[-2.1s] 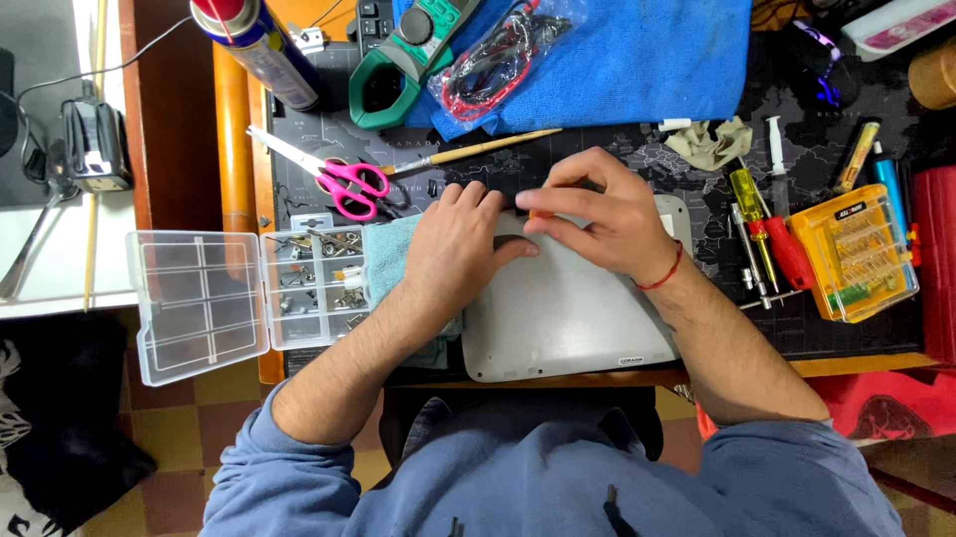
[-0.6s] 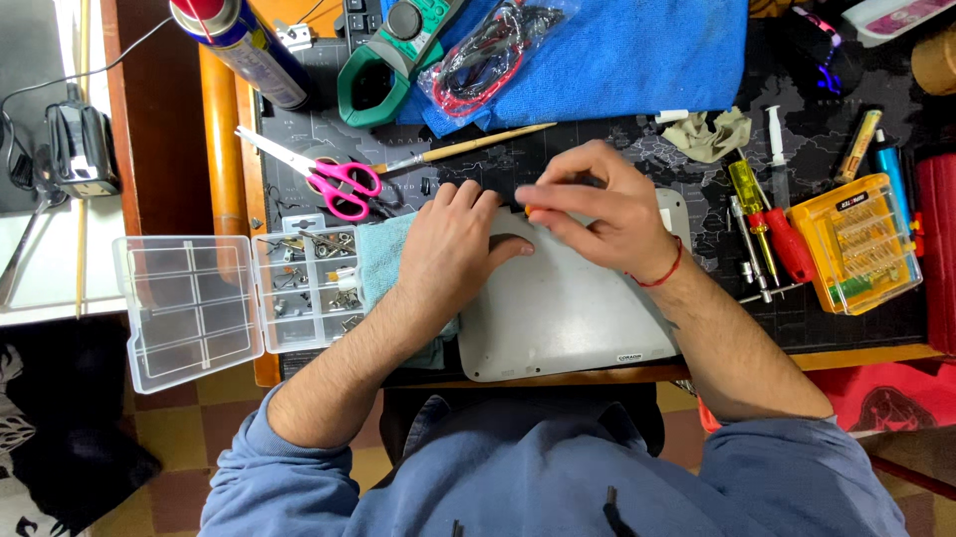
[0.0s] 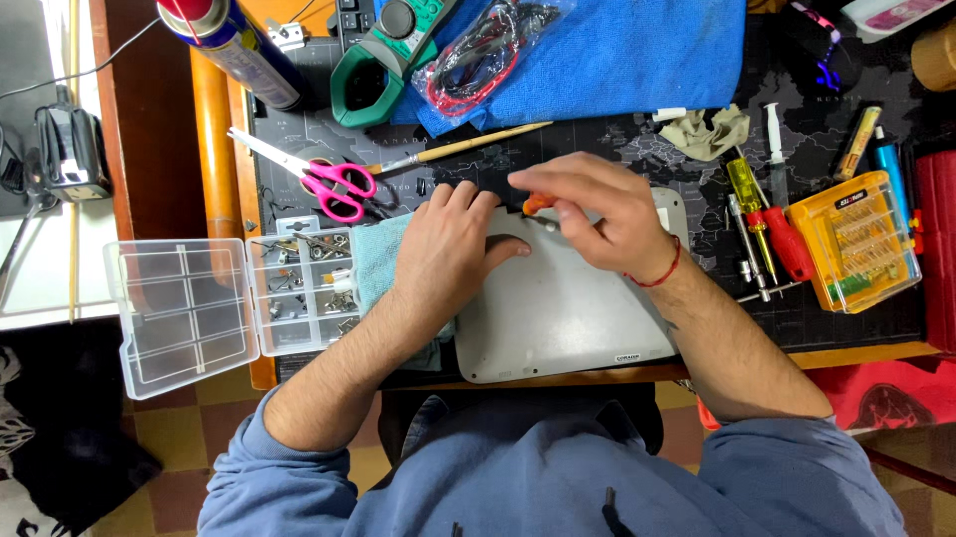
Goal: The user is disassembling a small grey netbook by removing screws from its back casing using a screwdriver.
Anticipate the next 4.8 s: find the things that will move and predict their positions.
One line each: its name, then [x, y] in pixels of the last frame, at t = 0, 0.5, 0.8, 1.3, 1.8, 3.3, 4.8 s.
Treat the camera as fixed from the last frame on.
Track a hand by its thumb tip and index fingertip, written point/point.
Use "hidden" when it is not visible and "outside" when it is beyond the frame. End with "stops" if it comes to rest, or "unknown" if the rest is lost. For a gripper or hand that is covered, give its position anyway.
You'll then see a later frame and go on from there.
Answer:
right hand: [552, 199]/[516, 191] [541, 216]/[514, 200] [553, 194]/[513, 185] [536, 209]/[520, 197] [528, 213]/[525, 200] [529, 213]/[518, 191] [536, 196]/[538, 157]

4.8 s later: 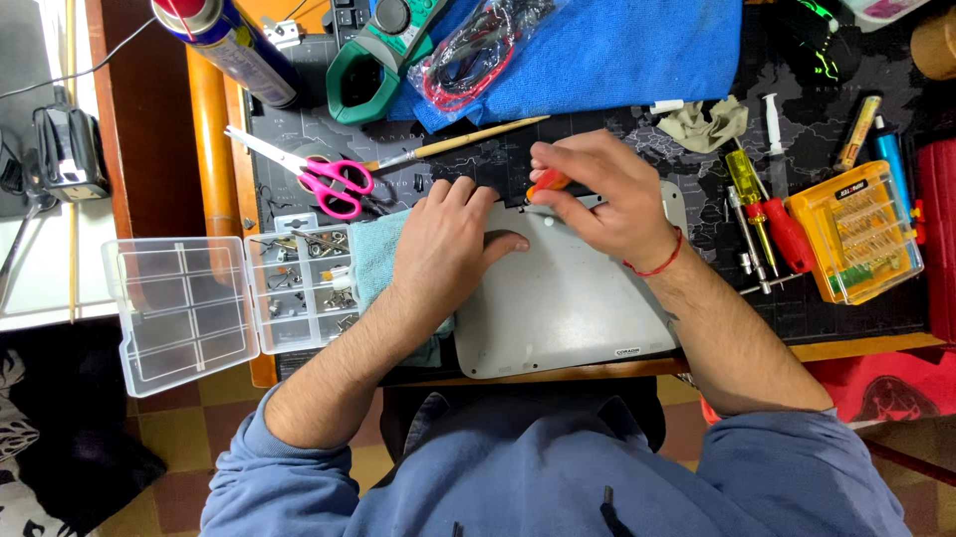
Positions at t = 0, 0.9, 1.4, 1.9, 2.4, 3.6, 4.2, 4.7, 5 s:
red and orange screwdriver: [548, 182] [623, 143] [572, 186] [388, 289] [427, 252] [581, 215] [664, 163] [664, 161] [654, 159]
tiny casing screw: hidden [526, 193] [400, 263] [275, 334] hidden hidden hidden hidden hidden
left hand: [518, 243]/[491, 201] [517, 197]/[516, 198] [460, 236]/[475, 228] [273, 342]/[274, 335] [271, 325]/[274, 321] [503, 314]/[501, 306] [562, 277]/[550, 271] [595, 221]/[585, 180] [602, 217]/[585, 175]
right hand: [532, 189]/[533, 149] [642, 148]/[678, 85] [564, 193]/[606, 160] [390, 300]/[408, 269] [432, 269]/[456, 234] [583, 221]/[599, 188] [647, 163]/[679, 122] [640, 169]/[679, 138] [636, 172]/[671, 139]

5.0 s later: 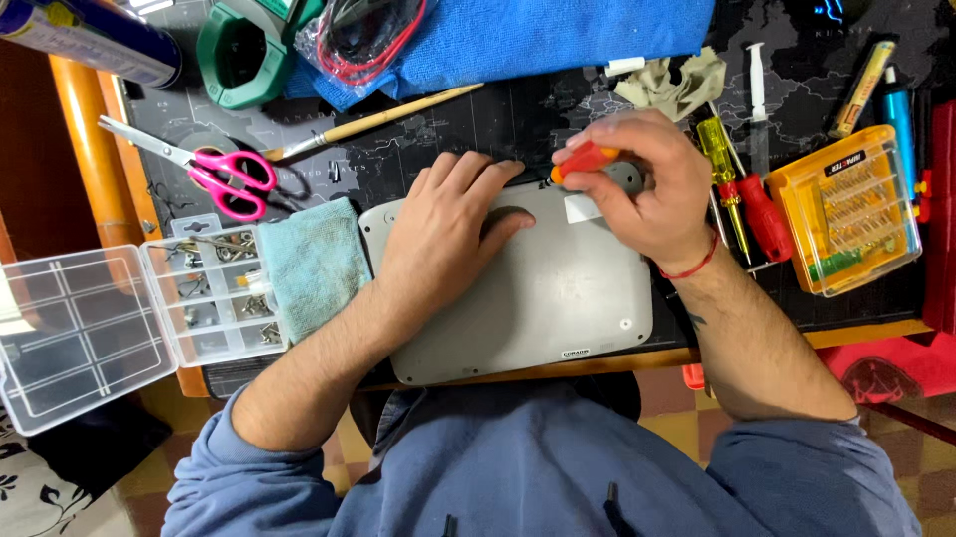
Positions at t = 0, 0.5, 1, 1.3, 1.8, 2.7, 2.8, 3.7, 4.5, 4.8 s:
red and orange screwdriver: [581, 161] [570, 169] [556, 178] [541, 194] [552, 200] [565, 207] [555, 206] [570, 187] [557, 188] [551, 207]
right hand: [562, 175]/[598, 138] [543, 187]/[578, 144] [561, 171]/[534, 157] [531, 185]/[533, 165] [531, 208]/[534, 180] [588, 196]/[530, 175] [542, 221]/[535, 184] [602, 180]/[543, 160] [549, 184]/[542, 160] [538, 212]/[535, 196]

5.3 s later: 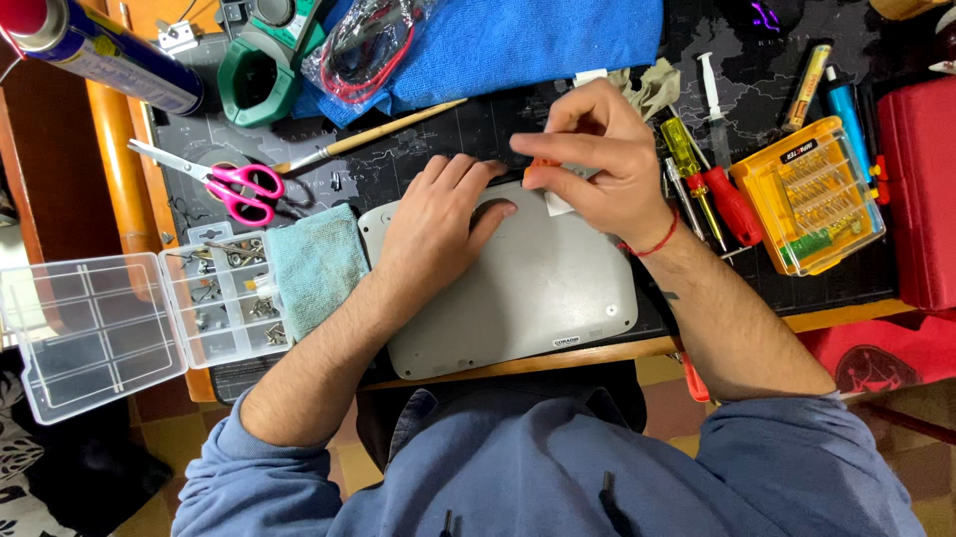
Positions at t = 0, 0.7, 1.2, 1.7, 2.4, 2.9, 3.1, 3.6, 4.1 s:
red and orange screwdriver: [539, 167] [543, 163] [537, 170] [541, 168] [533, 160] [541, 158] [539, 165] [553, 152] [580, 104]
left hand: [512, 208]/[499, 171] [507, 208]/[503, 168] [507, 207]/[503, 167] [513, 207]/[500, 172] [507, 208]/[504, 168] [512, 209]/[499, 172] [513, 207]/[500, 172] [513, 208]/[504, 170] [505, 190]/[504, 160]
right hand: [521, 172]/[521, 137] [546, 157]/[532, 146] [552, 158]/[518, 151] [569, 159]/[524, 150] [523, 166]/[517, 131] [560, 153]/[526, 120] [516, 181]/[523, 140] [568, 147]/[539, 112] [609, 83]/[603, 38]

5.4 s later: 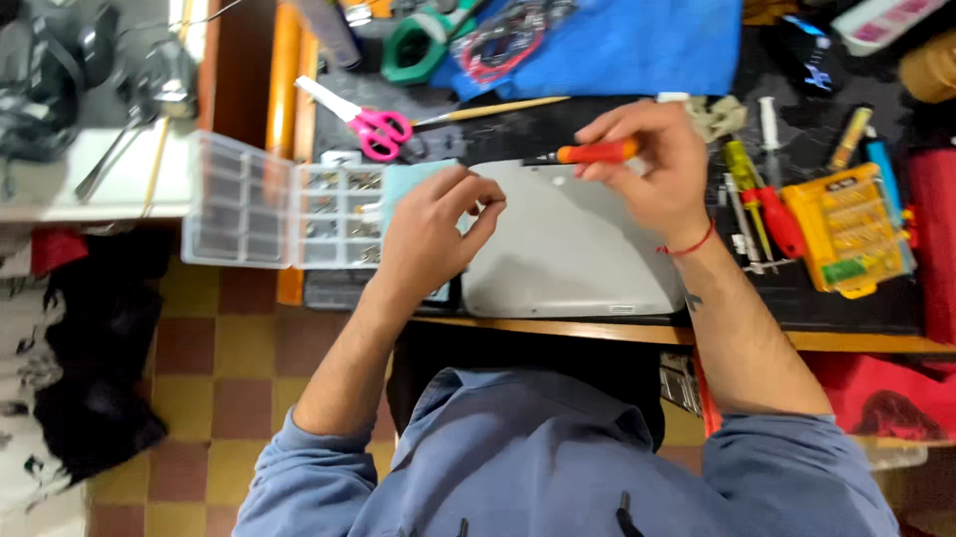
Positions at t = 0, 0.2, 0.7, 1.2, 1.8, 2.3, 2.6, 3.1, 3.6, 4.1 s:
red and orange screwdriver: [586, 152] [468, 208] [428, 211] [438, 201] [441, 197] [443, 194] [443, 191] [450, 172] [342, 153] [338, 157]
left hand: [496, 199]/[496, 206] [401, 224]/[402, 220] [311, 213]/[312, 205] [325, 195]/[330, 182] [271, 182]/[277, 161] [300, 178]/[307, 169] [324, 187]/[316, 185] [344, 180]/[348, 175] [343, 224]/[338, 203] [348, 224]/[345, 206]
right hand: [582, 168]/[619, 137] [459, 230]/[462, 209] [418, 218]/[411, 215] [431, 210]/[424, 198] [434, 209]/[428, 194] [438, 207]/[430, 191] [437, 207]/[431, 192] [437, 186]/[443, 169] [337, 161]/[328, 143] [333, 165]/[326, 151]

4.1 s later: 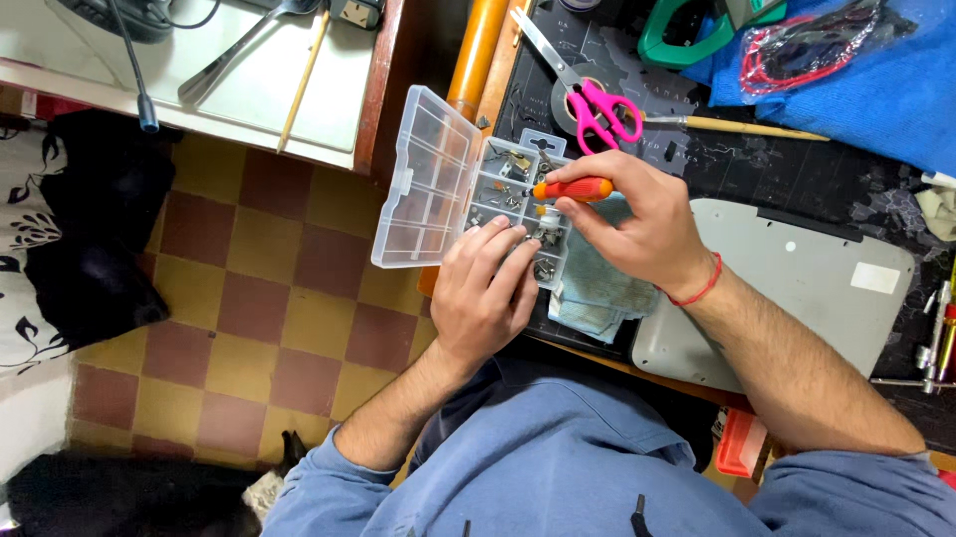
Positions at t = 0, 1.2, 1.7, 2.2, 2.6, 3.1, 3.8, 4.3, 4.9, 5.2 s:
red and orange screwdriver: [569, 189] [605, 192] [608, 202] [627, 202] [785, 206] [889, 281] outside outside outside outside
left hand: [532, 259]/[540, 240] [520, 227]/[515, 191] [502, 237]/[504, 230] [480, 244]/[499, 215] [581, 255]/[603, 244] [737, 306]/[745, 255] [666, 249]/[740, 200] [816, 349]/[815, 272] [877, 400]/[922, 330] [852, 383]/[889, 305]
right hand: [554, 195]/[555, 177] [597, 199]/[603, 172] [606, 208]/[613, 178] [621, 209]/[627, 179] [777, 217]/[798, 183] [883, 293]/[920, 289] outside outside outside outside

